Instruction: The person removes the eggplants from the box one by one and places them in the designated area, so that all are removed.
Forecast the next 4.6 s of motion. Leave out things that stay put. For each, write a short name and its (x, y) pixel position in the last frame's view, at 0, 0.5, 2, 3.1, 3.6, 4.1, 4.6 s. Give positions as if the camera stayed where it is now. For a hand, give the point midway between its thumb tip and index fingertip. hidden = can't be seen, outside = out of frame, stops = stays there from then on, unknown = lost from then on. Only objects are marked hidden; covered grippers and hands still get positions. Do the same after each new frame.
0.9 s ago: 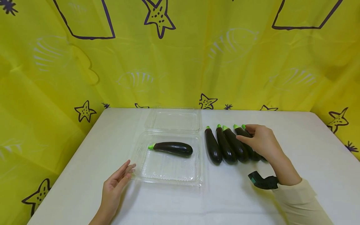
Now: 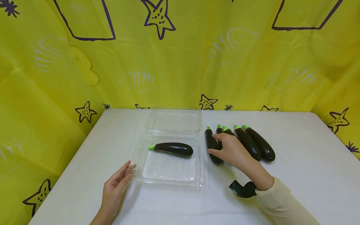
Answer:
dark purple eggplant with green stem: (172, 149) (172, 149) (172, 149) (193, 133) (208, 130) (229, 126) (250, 126)
right hand: (214, 144) (196, 148) (180, 151) (202, 138) (219, 135) (239, 133) (259, 133)

